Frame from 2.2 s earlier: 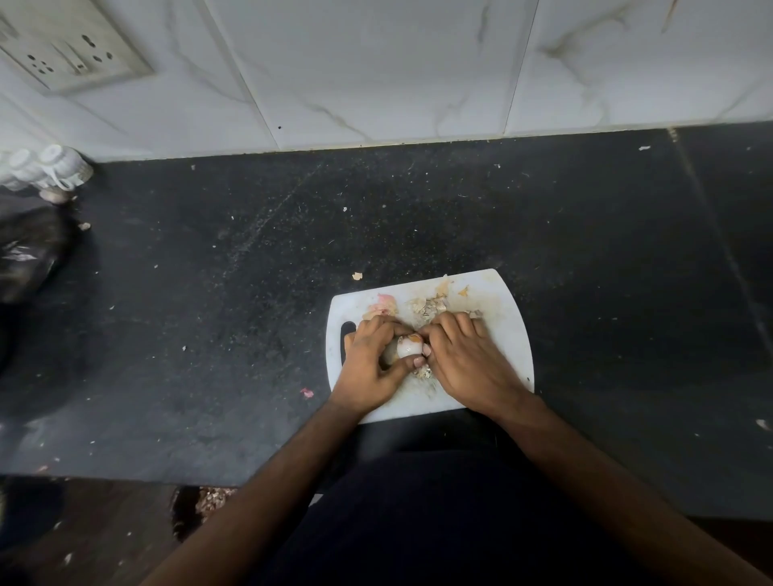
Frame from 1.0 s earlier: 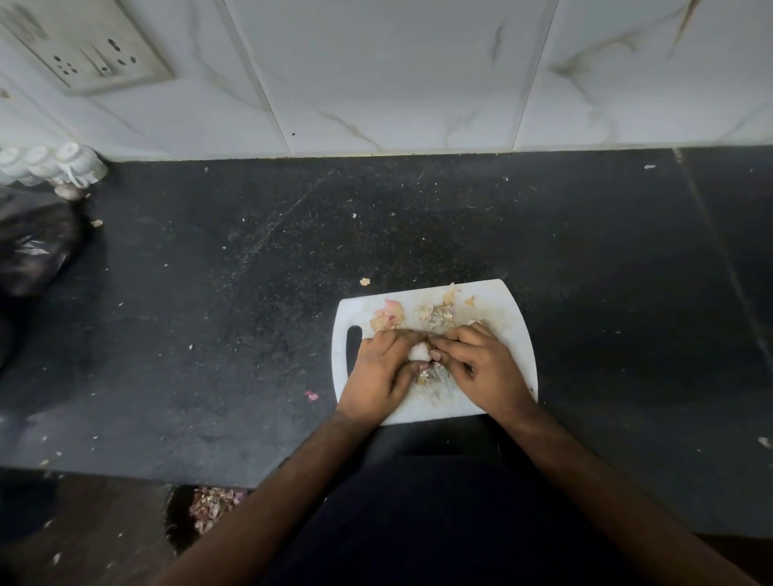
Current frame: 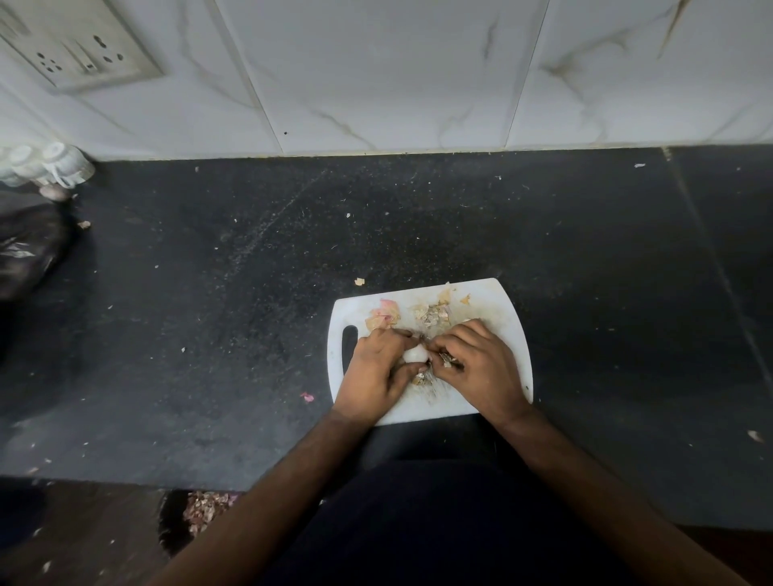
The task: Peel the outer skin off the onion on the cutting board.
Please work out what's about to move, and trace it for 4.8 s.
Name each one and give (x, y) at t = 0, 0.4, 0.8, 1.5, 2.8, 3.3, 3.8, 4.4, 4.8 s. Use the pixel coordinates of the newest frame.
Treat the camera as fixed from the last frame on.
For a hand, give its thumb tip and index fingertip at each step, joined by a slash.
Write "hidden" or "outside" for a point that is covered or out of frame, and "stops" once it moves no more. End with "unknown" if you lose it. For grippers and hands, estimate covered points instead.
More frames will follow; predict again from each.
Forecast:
small onion: (415, 354) (415, 354) (412, 352) (410, 355) (406, 341) (410, 345) (399, 339) (409, 347) (412, 341)
left hand: (422, 363)/(416, 344) (425, 364)/(410, 347) (419, 361)/(409, 349) (420, 364)/(418, 343) (410, 346)/(408, 330) (415, 352)/(414, 334) (406, 347)/(399, 327) (418, 352)/(412, 338) (405, 344)/(417, 326)
right hand: (432, 350)/(437, 348) (445, 346)/(446, 339) (428, 348)/(425, 336) (424, 356)/(425, 349) (422, 344)/(422, 336) (432, 349)/(429, 349) (441, 336)/(437, 339) (431, 348)/(428, 349) (422, 349)/(426, 350)

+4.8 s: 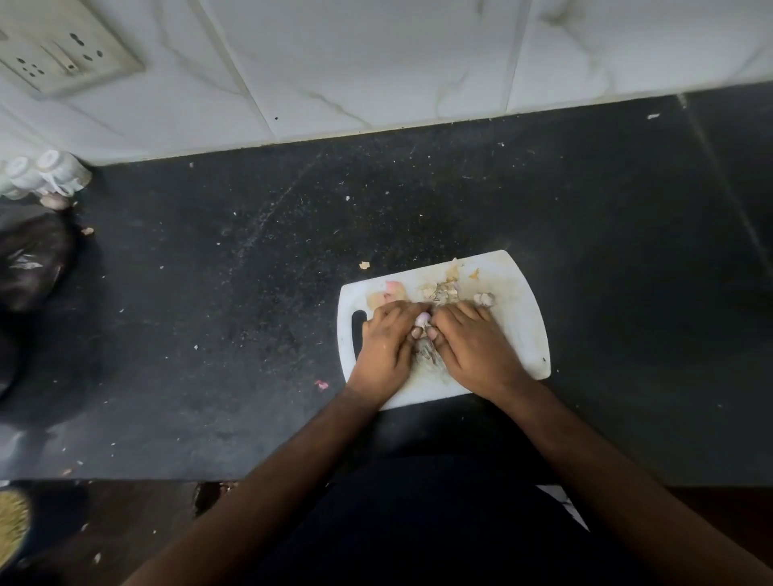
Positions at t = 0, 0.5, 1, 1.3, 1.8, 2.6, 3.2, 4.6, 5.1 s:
left hand: (415, 324)/(426, 306) (426, 334)/(424, 316) (425, 328)/(420, 293) (428, 335)/(424, 304) (425, 338)/(427, 305) (433, 333)/(422, 307) stops
right hand: (433, 328)/(437, 330) (443, 334)/(445, 337) (446, 313)/(464, 324) (443, 316)/(439, 307) (446, 317)/(444, 319) (443, 321)/(441, 318) (451, 311)/(450, 316) (440, 323)/(441, 323) (439, 326)/(435, 319)

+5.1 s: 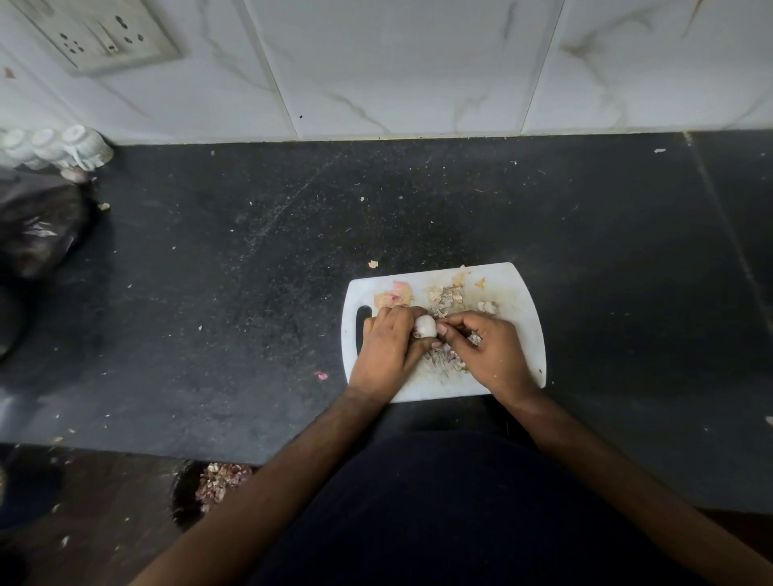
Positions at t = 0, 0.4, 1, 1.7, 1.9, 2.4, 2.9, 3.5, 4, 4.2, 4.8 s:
small onion: (425, 326) (424, 327) (422, 325) (433, 331) (434, 334) (436, 339) (434, 337) stops
left hand: (437, 335)/(423, 317) (436, 336)/(423, 319) (435, 333)/(423, 313) (445, 348)/(428, 315) (443, 345)/(428, 317) (441, 348)/(430, 320) (440, 345)/(433, 314) (438, 345)/(428, 322) (446, 355)/(430, 329) (440, 349)/(427, 327) (440, 352)/(421, 332)
right hand: (441, 327)/(438, 321) (441, 329)/(438, 322) (457, 317)/(455, 329) (443, 327)/(442, 320) (442, 325)/(441, 321) (443, 327)/(440, 327) (446, 327)/(443, 325) (429, 337)/(432, 322) (452, 313)/(446, 313) (444, 320)/(444, 309) (447, 321)/(448, 326)

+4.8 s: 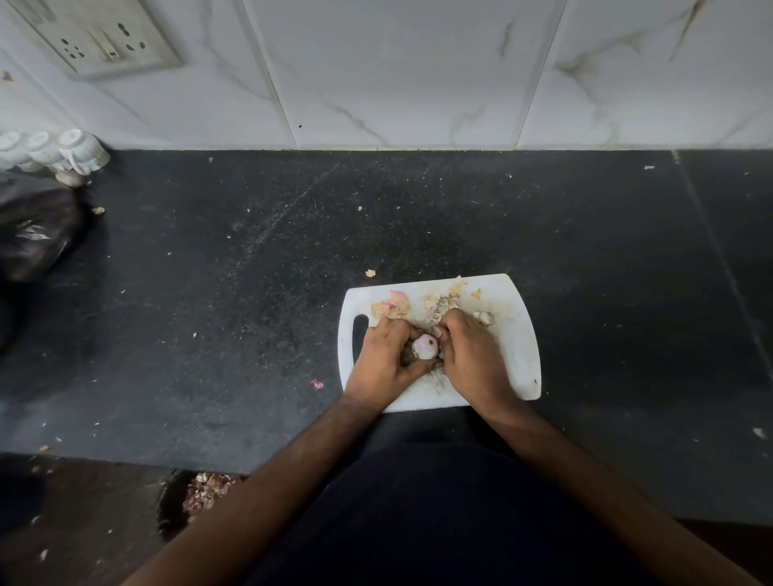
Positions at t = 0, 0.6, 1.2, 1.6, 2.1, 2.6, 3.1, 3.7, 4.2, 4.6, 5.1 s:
small onion: (425, 347) (424, 345) (426, 343) (425, 343) (421, 344) (422, 346) (422, 340) (424, 336) (427, 338) (414, 332) (409, 330)
left hand: (437, 361)/(417, 341) (439, 357)/(420, 338) (438, 360)/(417, 340) (438, 357)/(422, 336) (433, 355)/(425, 324) (432, 351)/(421, 326) (431, 351)/(423, 323) (422, 340)/(426, 317) (418, 338)/(422, 317) (400, 327)/(407, 317) (394, 323)/(397, 327)
right hand: (443, 331)/(445, 336) (431, 338)/(440, 344) (472, 319)/(467, 319) (440, 342)/(438, 333) (432, 338)/(429, 328) (432, 341)/(429, 338) (449, 326)/(444, 322) (436, 338)/(430, 327) (461, 323)/(453, 330) (440, 330)/(435, 324) (422, 345)/(420, 319)

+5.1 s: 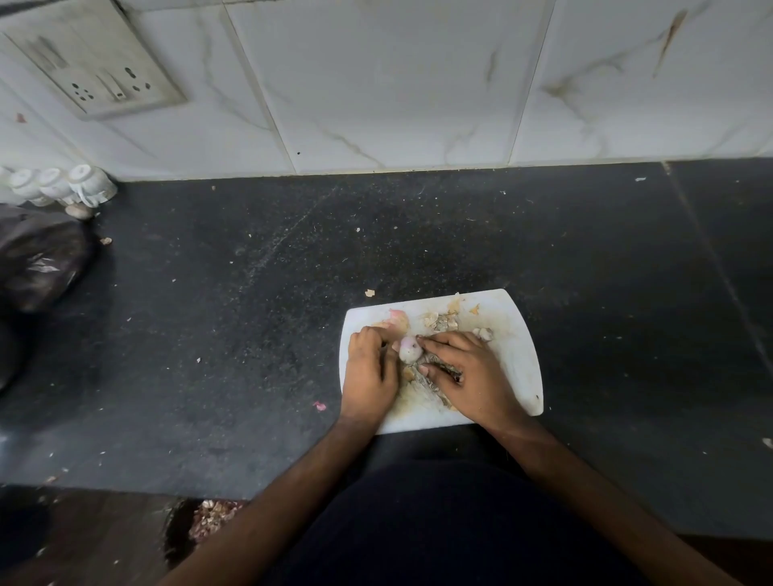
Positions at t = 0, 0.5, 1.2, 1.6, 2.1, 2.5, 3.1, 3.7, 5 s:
small onion: (409, 349) (409, 348) (398, 359) (397, 361) (402, 355) (397, 360) (392, 358) (399, 362) (446, 336)
left hand: (394, 343)/(397, 347) (403, 351)/(398, 364) (390, 340)/(392, 353) (392, 345)/(404, 340) (404, 352)/(409, 348) (392, 354)/(396, 349) (399, 356)/(398, 356) (412, 371)/(416, 359) (410, 338)/(418, 343)
right hand: (422, 364)/(420, 337) (421, 366)/(415, 339) (428, 355)/(424, 342) (405, 370)/(415, 335) (416, 370)/(417, 340) (412, 372)/(412, 340) (413, 371)/(414, 341) (415, 377)/(418, 347) (445, 345)/(458, 314)

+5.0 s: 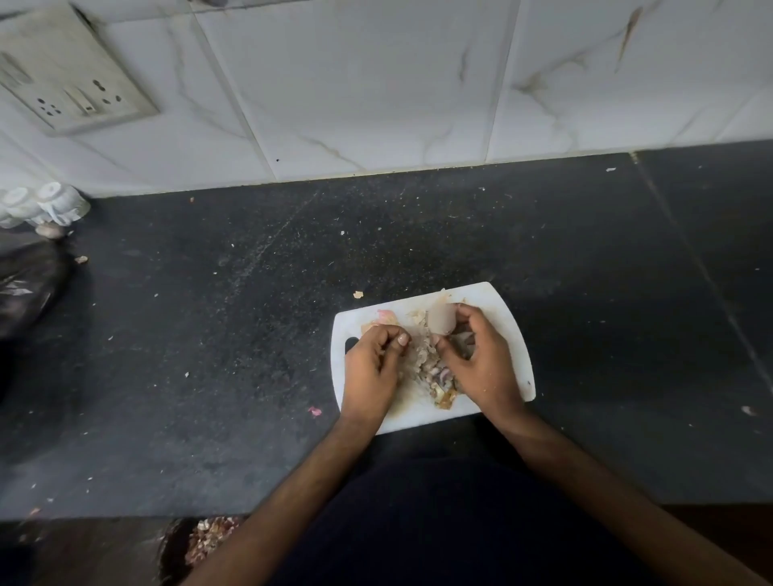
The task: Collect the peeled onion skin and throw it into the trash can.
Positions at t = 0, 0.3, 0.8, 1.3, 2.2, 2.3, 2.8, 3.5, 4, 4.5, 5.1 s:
small onion: (442, 318) (489, 296) (522, 254) stops
pile of onion skins: (434, 367) (434, 367) (434, 367) (427, 361) (405, 376) (405, 376) (431, 354) (413, 353) (434, 367) (528, 321) (534, 331)
left hand: (402, 335)/(410, 340) (428, 324)/(430, 321) (420, 324)/(419, 318) (411, 323)/(407, 304) (381, 319)/(391, 303) (382, 320)/(394, 307) (422, 343)/(418, 312) (399, 326)/(395, 305) (417, 319)/(415, 303) (462, 335)/(445, 304) (503, 403)/(513, 379)
right hand: (437, 340)/(447, 309) (485, 315)/(495, 284) (493, 315)/(506, 281) (436, 341)/(431, 320) (400, 402)/(396, 391) (407, 390)/(403, 386) (447, 358)/(443, 328) (415, 349)/(413, 317) (431, 380)/(430, 377) (514, 305)/(513, 307) (521, 314)/(519, 318)

